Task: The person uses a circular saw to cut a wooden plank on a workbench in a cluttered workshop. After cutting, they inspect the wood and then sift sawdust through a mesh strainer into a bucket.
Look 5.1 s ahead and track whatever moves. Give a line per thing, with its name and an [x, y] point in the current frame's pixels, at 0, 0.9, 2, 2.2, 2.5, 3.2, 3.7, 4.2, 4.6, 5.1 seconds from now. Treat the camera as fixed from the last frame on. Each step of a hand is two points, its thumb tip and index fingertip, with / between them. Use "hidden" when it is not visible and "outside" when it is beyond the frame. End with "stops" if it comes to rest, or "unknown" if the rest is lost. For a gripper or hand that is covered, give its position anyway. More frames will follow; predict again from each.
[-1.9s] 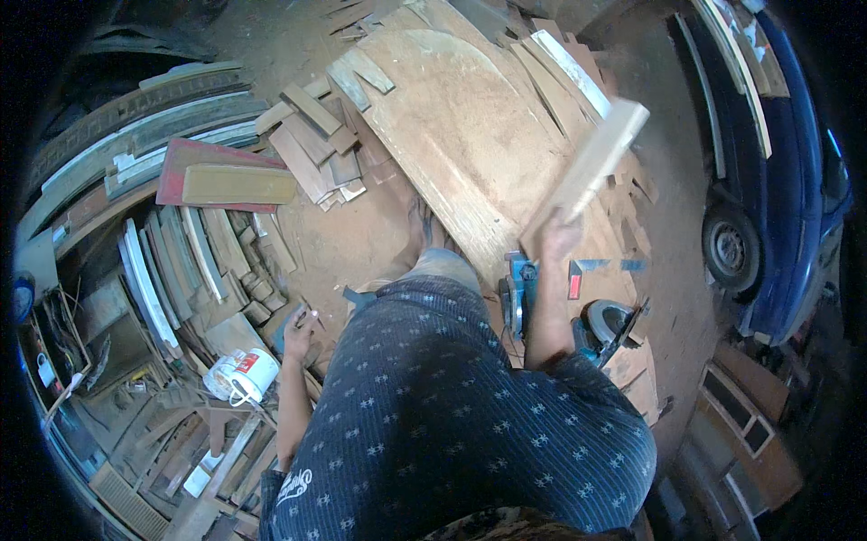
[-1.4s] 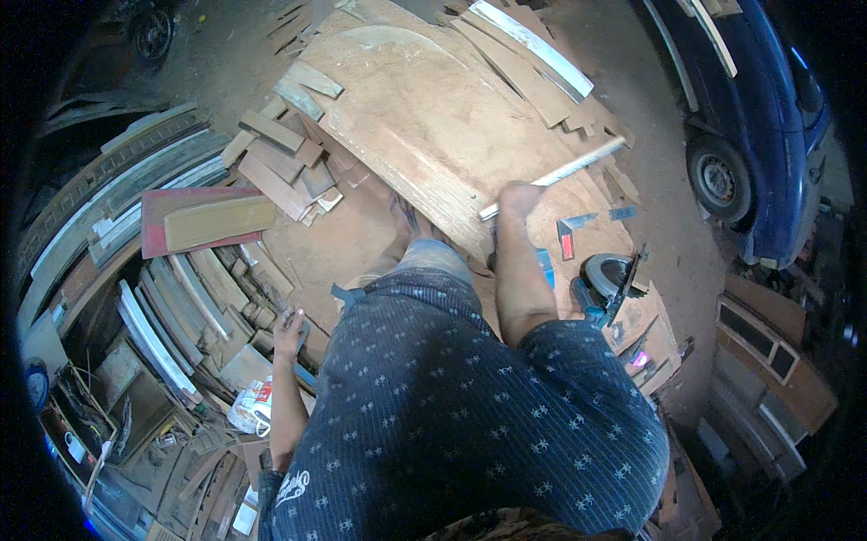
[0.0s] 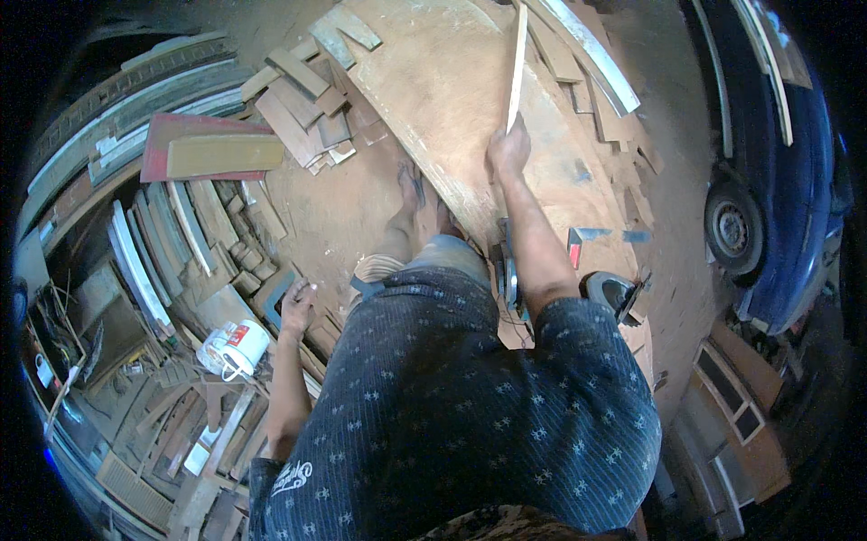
pale wooden plank: [516, 78] [445, 22] [444, 45] [442, 64] [464, 5] [428, 45] [540, 127] [538, 131] [501, 124] [501, 124]
left hand: [315, 289]/[305, 281] [328, 337]/[320, 332] [330, 319]/[321, 314] [321, 317]/[310, 311] [342, 339]/[336, 335] [345, 311]/[337, 308] [363, 316]/[356, 314] [305, 293]/[305, 289] [311, 321]/[315, 320] [292, 357]/[298, 355]
right hand: [505, 125]/[515, 112] [508, 50]/[495, 34] [489, 46]/[473, 37] [490, 64]/[472, 54] [523, 46]/[515, 33] [481, 56]/[472, 40] [558, 114]/[566, 100] [540, 138]/[551, 128] [449, 151]/[457, 137] [355, 241]/[359, 233]

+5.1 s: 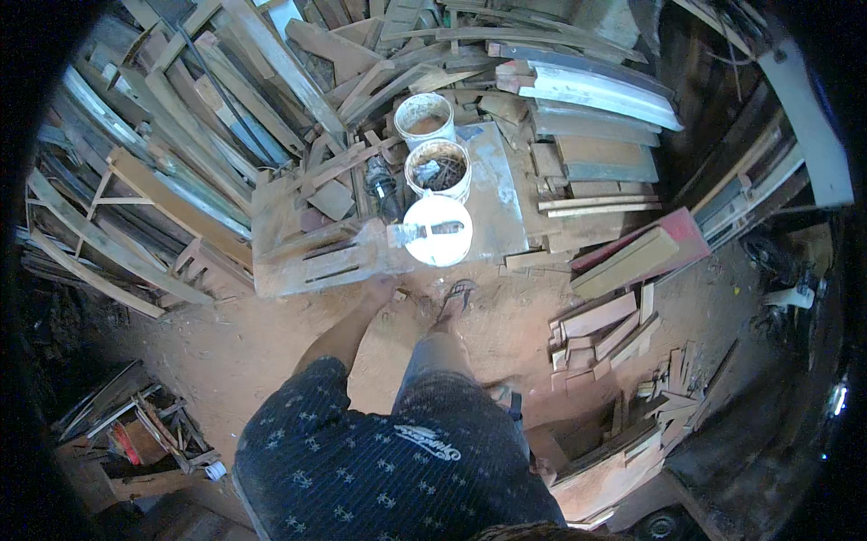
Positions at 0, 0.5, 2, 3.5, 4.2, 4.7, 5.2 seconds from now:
white bucket with sawdust: [424, 122] [428, 128] [519, 314] [542, 324] [496, 286] [482, 279] [503, 293]
round grey abrasive disc: hidden hidden [501, 331] [543, 327] [501, 301] [494, 290] [499, 304]
left hand: [396, 283]/[393, 286] [406, 144]/[402, 153] [523, 275]/[546, 265] [537, 286]/[562, 279] [479, 253]/[510, 237] [462, 251]/[489, 232] [486, 257]/[513, 239]
right hand: [547, 464]/[548, 462] [579, 461]/[581, 459] [512, 337]/[528, 327] [482, 298]/[483, 293] [525, 278]/[518, 272] [499, 182]/[505, 178] [484, 319]/[486, 312]

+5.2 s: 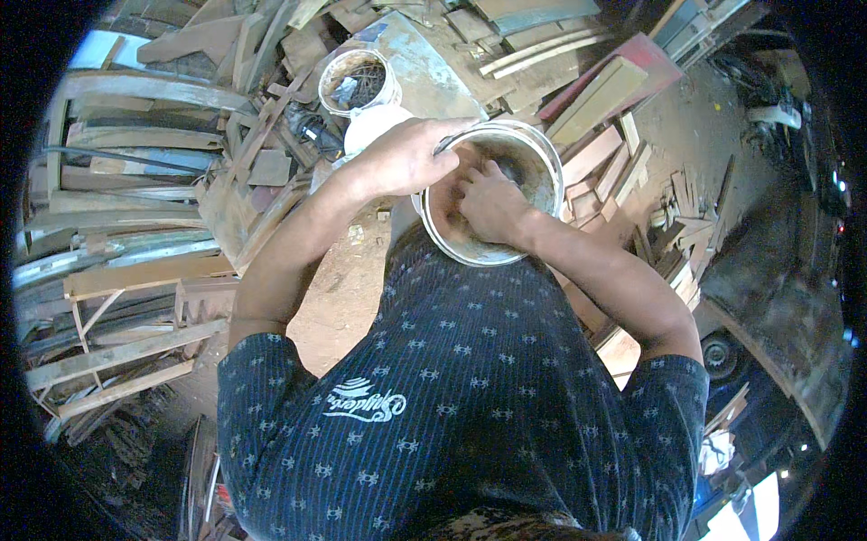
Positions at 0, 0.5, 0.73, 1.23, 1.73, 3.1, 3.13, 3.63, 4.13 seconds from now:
white bucket with sawdust: [489, 192] [497, 200] [497, 201] [503, 207] [503, 204] [494, 194] [492, 193] [497, 186] [503, 184]
round grey abrasive disc: [486, 201] [498, 216] [498, 222] [507, 203] [510, 185] [502, 202] [500, 201] hidden hidden
left hand: [450, 155]/[474, 122] [465, 160]/[487, 131] [462, 160]/[495, 131] [471, 163]/[498, 134] [474, 163]/[500, 136] [471, 154]/[493, 128] [468, 154]/[491, 127] [460, 148]/[487, 120] [468, 145]/[495, 118]
right hand: [473, 215]/[472, 205] [489, 183]/[475, 175] [491, 189]/[477, 179] [441, 209]/[439, 200] [474, 238]/[475, 236] [460, 23]/[470, 8] [455, 29]/[464, 14] [482, 201]/[470, 191] [478, 183]/[473, 174]

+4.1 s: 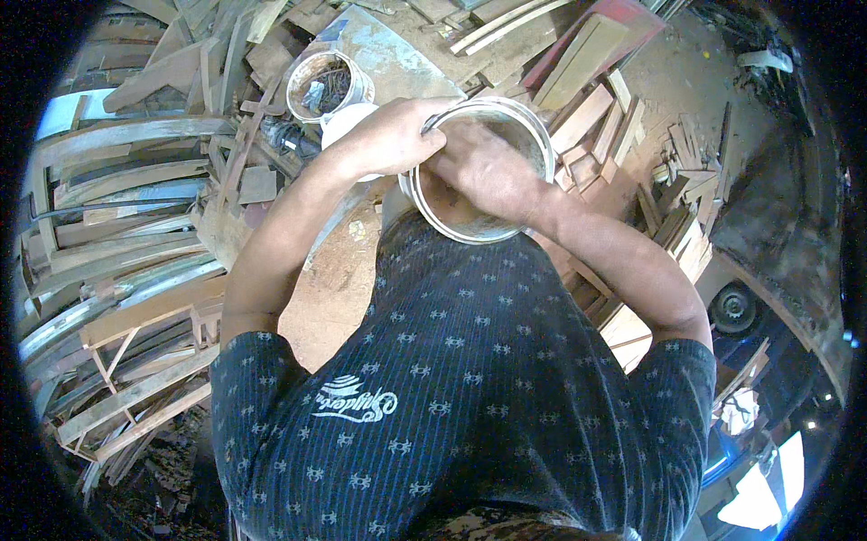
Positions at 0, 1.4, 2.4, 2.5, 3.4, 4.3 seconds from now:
white bucket with sawdust: [480, 170] [477, 163] [478, 171] [476, 172] [459, 170] [468, 175]
round grey abrasive disc: hidden hidden [477, 165] [476, 162] [478, 190] hidden
left hand: [435, 137]/[460, 102] [433, 132]/[455, 98] [434, 142]/[458, 105] [431, 142]/[457, 105] [412, 145]/[434, 110] [416, 150]/[440, 113]
right hand: [455, 172]/[449, 163] [436, 169]/[442, 144] [425, 193]/[431, 178] [403, 176]/[408, 166] [494, 125]/[487, 113] [434, 171]/[428, 167]

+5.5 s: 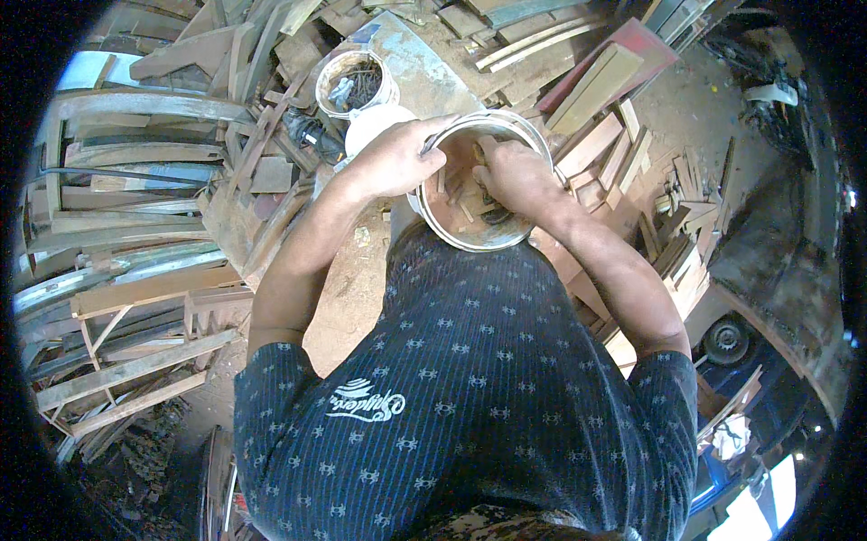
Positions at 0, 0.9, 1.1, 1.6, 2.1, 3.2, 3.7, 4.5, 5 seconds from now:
white bucket with sawdust: [481, 181] [494, 187] [497, 187] [493, 182] [501, 182] [516, 187] [517, 187] [513, 187] [518, 194]
round grey abrasive disc: [496, 212] [503, 175] [505, 174] [479, 179] [459, 183] [504, 179] [508, 178] hidden hidden
left hand: [438, 154]/[461, 119] [451, 159]/[470, 124] [453, 155]/[477, 120] [446, 157]/[467, 124] [450, 162]/[460, 121] [467, 165]/[481, 130] [469, 163]/[483, 127] [466, 161]/[478, 125] [477, 167]/[490, 134]
right hand: [480, 170]/[483, 160] [453, 229]/[450, 226] [458, 230]/[453, 225] [472, 175]/[452, 167] [453, 191]/[452, 170] [490, 221]/[486, 215] [454, 206]/[445, 204] [511, 183]/[510, 179] [501, 185]/[500, 180]

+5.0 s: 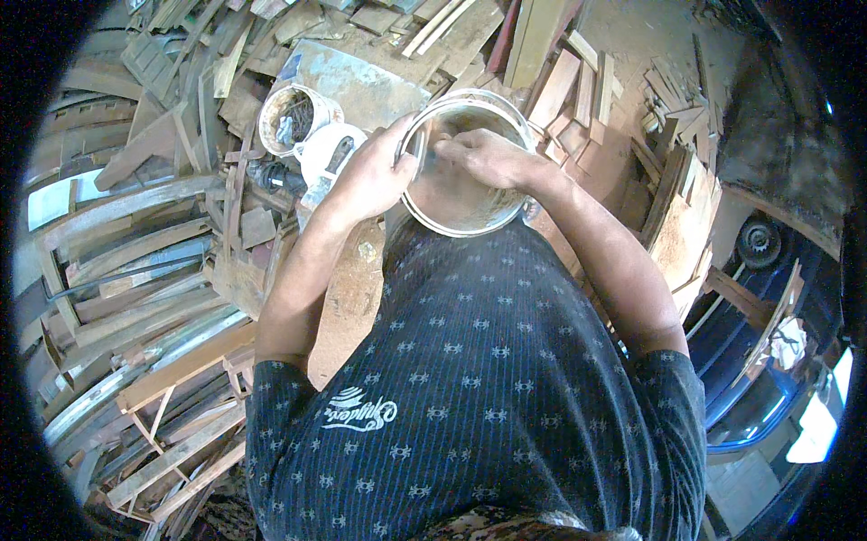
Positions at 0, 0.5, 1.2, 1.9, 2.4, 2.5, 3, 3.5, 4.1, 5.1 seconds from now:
white bucket with sawdust: [465, 164] [470, 166] [466, 167] [478, 147] [560, 196] [575, 221] [596, 311] [565, 374] [424, 394] [390, 475]
round grey abrasive disc: hidden [445, 206] [427, 176] [512, 183] [548, 188] [565, 214] [596, 313] [564, 376] [428, 393] [392, 474]
left hand: [411, 155]/[414, 117] [417, 156]/[423, 117] [412, 158]/[421, 119] [442, 145]/[440, 114] [500, 176]/[496, 157] [489, 192]/[491, 179] [458, 176]/[455, 180] [604, 173]/[598, 171] [553, 270]/[550, 267] [405, 472]/[410, 468]
right hand: [446, 162]/[448, 156] [466, 209]/[458, 201] [459, 135]/[433, 145] [530, 151]/[550, 118] [581, 223]/[580, 210] [593, 251]/[592, 241] [588, 334]/[596, 326] [545, 386]/[549, 384] [407, 393]/[403, 389] [374, 476]/[372, 474]

